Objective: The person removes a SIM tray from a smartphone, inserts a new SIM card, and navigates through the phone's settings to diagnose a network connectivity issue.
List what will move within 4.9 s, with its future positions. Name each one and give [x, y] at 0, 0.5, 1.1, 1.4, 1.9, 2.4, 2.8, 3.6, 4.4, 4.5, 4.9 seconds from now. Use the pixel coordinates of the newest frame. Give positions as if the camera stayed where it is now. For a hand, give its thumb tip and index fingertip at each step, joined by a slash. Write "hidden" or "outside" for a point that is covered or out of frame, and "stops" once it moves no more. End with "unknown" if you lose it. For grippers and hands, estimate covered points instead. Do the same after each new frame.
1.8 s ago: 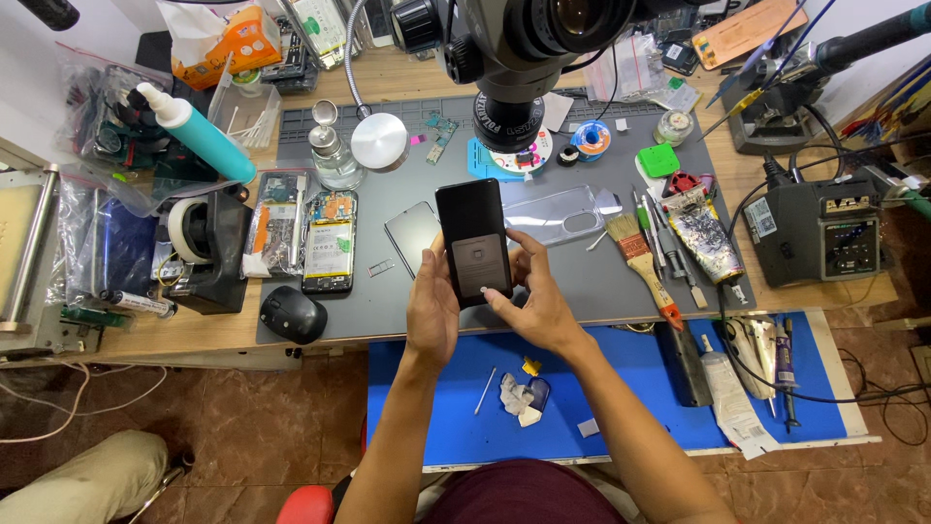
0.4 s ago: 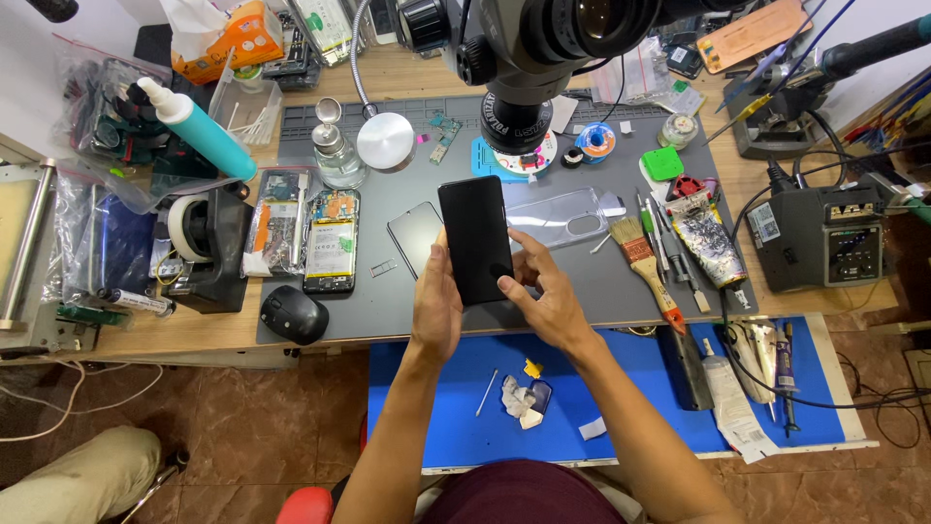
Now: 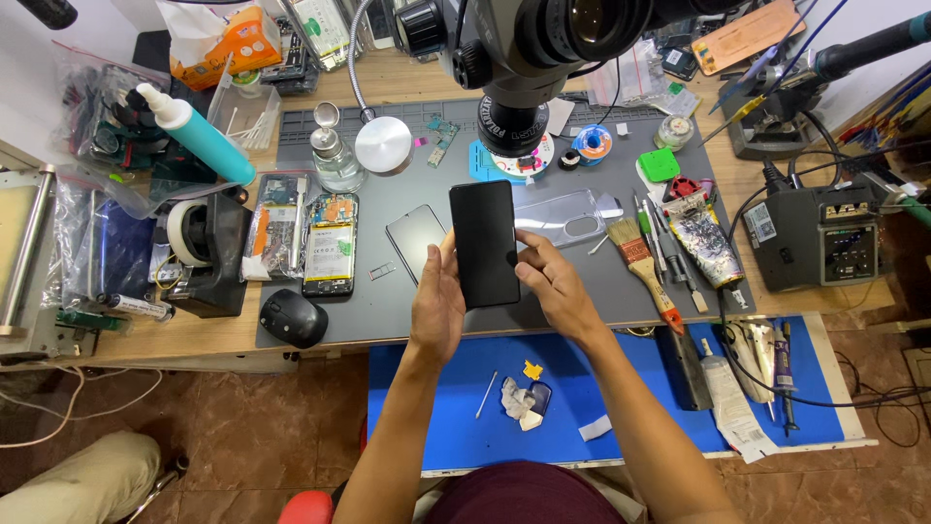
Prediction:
black smartphone with photo lock screen: [484, 243] [482, 244] [481, 242] [481, 244] [484, 247] [483, 245] [480, 244] [503, 267] [512, 278] stops
left hand: [428, 249]/[456, 219] [426, 249]/[459, 219] [429, 249]/[459, 218] [424, 249]/[459, 219] [427, 251]/[461, 222] [425, 250]/[461, 221] [423, 249]/[456, 219] [461, 243]/[461, 212] [461, 263]/[465, 239] [463, 259]/[467, 236] [459, 260]/[460, 239]
right hand: [520, 266]/[513, 232] [504, 290]/[510, 228] [485, 292]/[502, 234] [505, 278]/[505, 235] [517, 269]/[503, 241] [522, 262]/[505, 241] [503, 278]/[494, 240] [541, 271]/[518, 255] [568, 283]/[526, 259] stops

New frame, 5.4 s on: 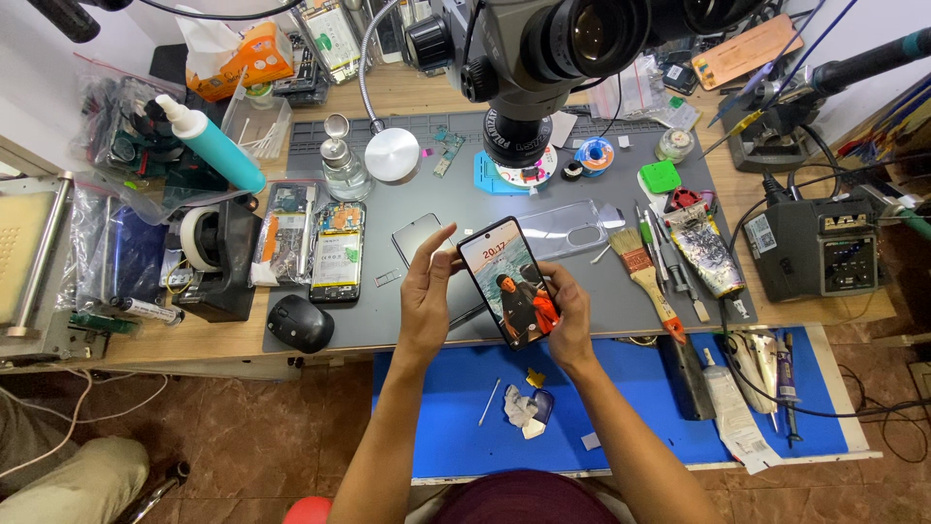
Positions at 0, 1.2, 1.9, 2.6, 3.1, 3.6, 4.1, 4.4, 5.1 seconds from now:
black smartphone with photo lock screen: [511, 282] [535, 260] [532, 254] [515, 252] [513, 253] stops
left hand: [439, 257]/[454, 230] [484, 281]/[501, 262] [480, 282]/[494, 261] [485, 255]/[494, 231] [482, 255]/[492, 233] stops
right hand: [564, 281]/[524, 266] [560, 269]/[552, 253] [561, 259]/[538, 243] [549, 251]/[517, 244] [546, 258]/[517, 245] [545, 260]/[519, 245] [532, 264]/[534, 230] [537, 267]/[537, 243] [540, 267]/[537, 246]

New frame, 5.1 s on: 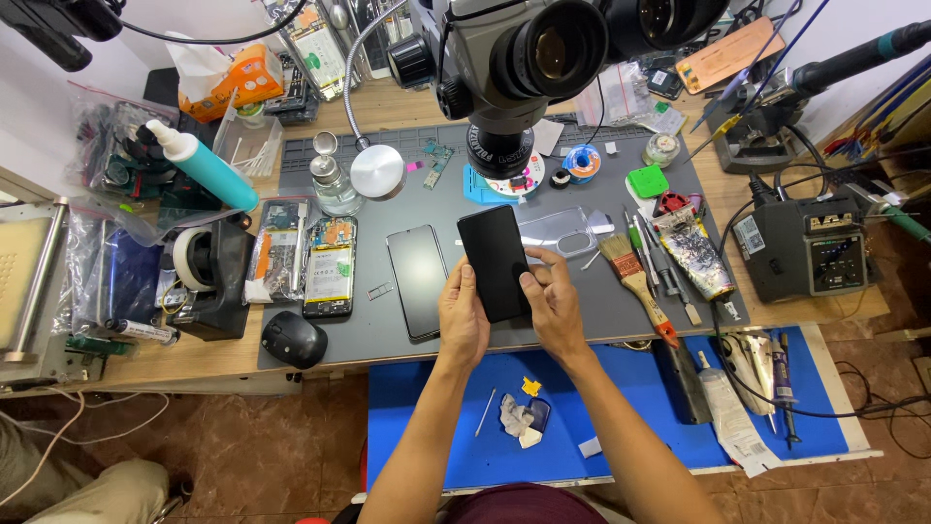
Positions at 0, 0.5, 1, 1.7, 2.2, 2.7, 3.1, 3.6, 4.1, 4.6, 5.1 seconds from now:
black smartphone with photo lock screen: [496, 263] [497, 263] [498, 263] [555, 250] [491, 253] [438, 236] [398, 211] [346, 207] [337, 212] [332, 213] [315, 207]
round silver gooseneck lamp: [377, 170] [377, 170] [377, 170] [377, 170] [377, 170] [381, 174] [381, 173] [386, 174] [386, 174] [399, 171] [409, 178]
left hand: [466, 266]/[476, 243] [468, 266]/[477, 244] [470, 267]/[479, 247] [387, 270]/[391, 256] [353, 205]/[330, 156] [361, 169]/[358, 154] [353, 156]/[350, 146] [347, 142]/[352, 132] [358, 220]/[351, 182] [361, 208]/[346, 184] [341, 204]/[305, 175]
right hand: [529, 277]/[526, 255] [520, 273]/[518, 250] [518, 275]/[522, 250] [539, 287]/[579, 224] [476, 297]/[509, 231] [432, 282]/[455, 211] [394, 239]/[418, 176] [305, 229]/[351, 183] [323, 260]/[345, 198] [338, 141]/[347, 142] [349, 136]/[357, 128]

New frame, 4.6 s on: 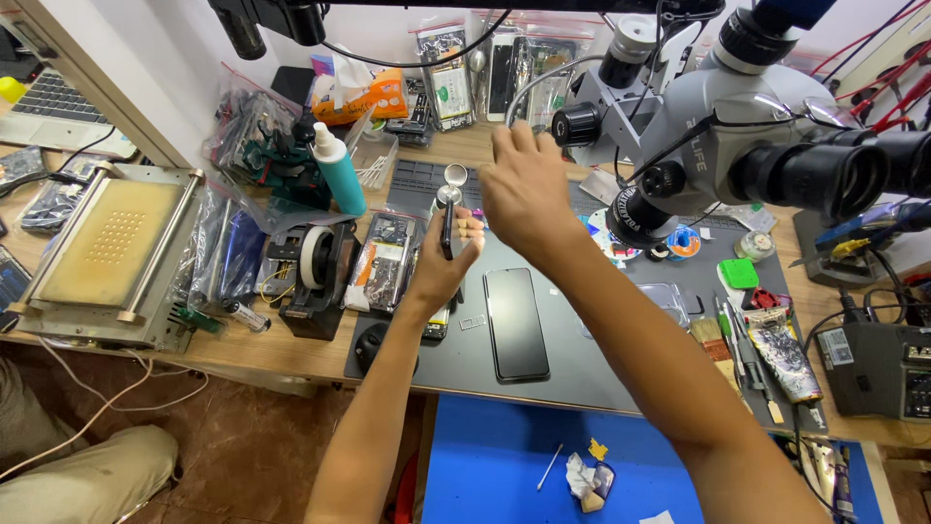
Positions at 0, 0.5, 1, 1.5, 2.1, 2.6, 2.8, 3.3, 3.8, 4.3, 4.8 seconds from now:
black smartphone with photo lock screen: [449, 242] [442, 234] [433, 212] [436, 211] [431, 215] [423, 214] [422, 215] [420, 218] [421, 216] [416, 214] [442, 209]
round silver gooseneck lamp: [532, 218] [524, 224] [523, 227] stops
left hand: [481, 243]/[468, 217] [469, 237]/[441, 202] [468, 218]/[443, 176] [471, 215]/[445, 176] [469, 215]/[442, 174] [462, 210]/[440, 170] [451, 210]/[440, 171] [442, 212]/[440, 173] [438, 205]/[444, 170] [441, 222]/[423, 178] [467, 215]/[448, 174]
right hand: [490, 181]/[493, 183] [483, 174]/[491, 168] [483, 186]/[491, 182] [484, 182]/[491, 181] [487, 183]/[492, 183] [482, 191]/[489, 191] [483, 192]/[488, 190] [485, 197]/[489, 198] [487, 201]/[489, 200] [485, 191]/[489, 192] [487, 193]/[492, 195]

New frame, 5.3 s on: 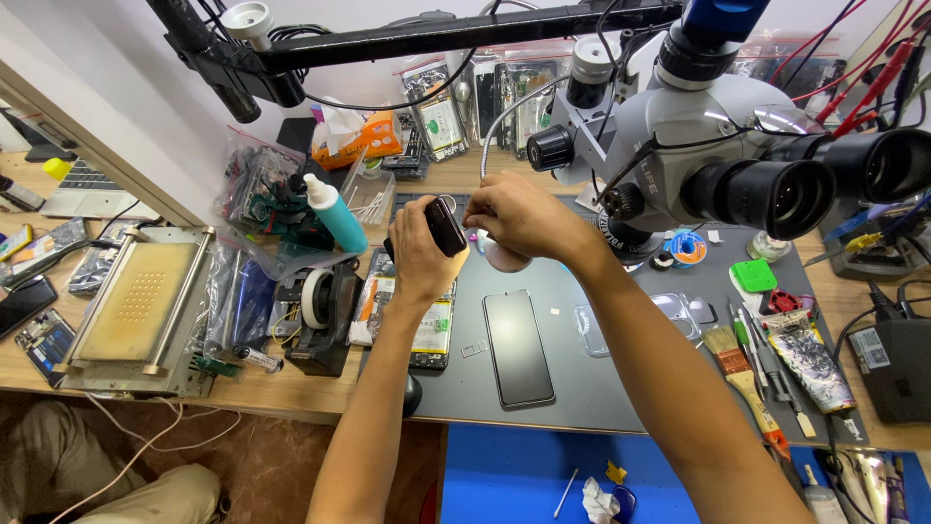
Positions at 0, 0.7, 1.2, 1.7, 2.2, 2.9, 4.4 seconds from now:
black smartphone with photo lock screen: [431, 233] [425, 237] [408, 244] [409, 247] [409, 249] [411, 257] [598, 327]
left hand: [460, 242]/[434, 201] [456, 243]/[433, 202] [442, 237]/[427, 199] [444, 242]/[426, 204] [445, 244]/[425, 202] [428, 247]/[425, 213] [545, 328]/[547, 319]
right hand: [470, 223]/[473, 225] [469, 223]/[472, 222] [469, 220]/[474, 218] [468, 222]/[474, 222] [471, 220]/[473, 224] [477, 219]/[477, 227] [625, 366]/[628, 300]

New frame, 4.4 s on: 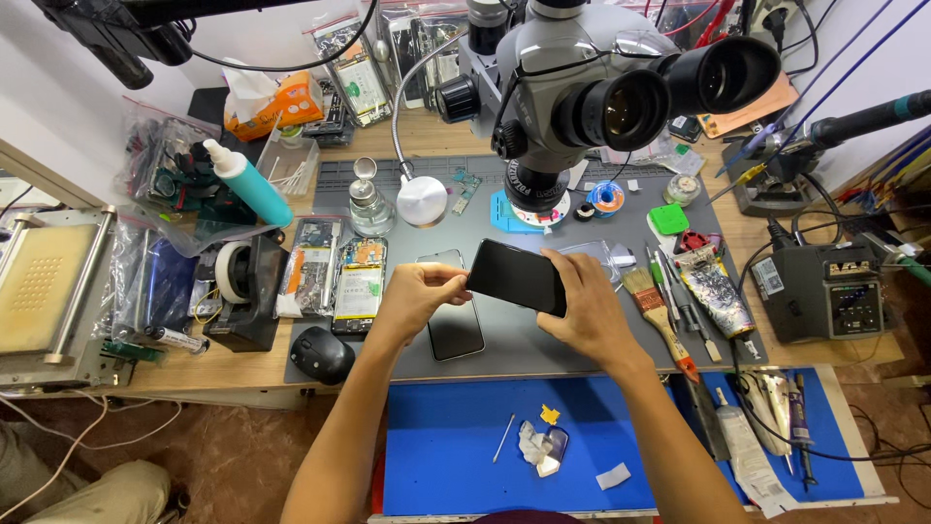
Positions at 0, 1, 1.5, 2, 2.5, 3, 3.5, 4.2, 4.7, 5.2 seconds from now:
left hand: [466, 280]/[469, 273] [472, 265]/[471, 268] [472, 265]/[474, 271] [478, 266]/[476, 266] [473, 269]/[473, 268] [476, 267]/[471, 263] [474, 262]/[468, 256] [467, 264]/[465, 254] [463, 266]/[459, 258] [467, 274]/[463, 266]
right hand: [548, 312]/[545, 248] [540, 312]/[551, 255] [539, 329]/[553, 264] [537, 331]/[554, 268] [538, 330]/[551, 266] [535, 328]/[551, 264] [531, 323]/[552, 263] [530, 319]/[548, 261] stops

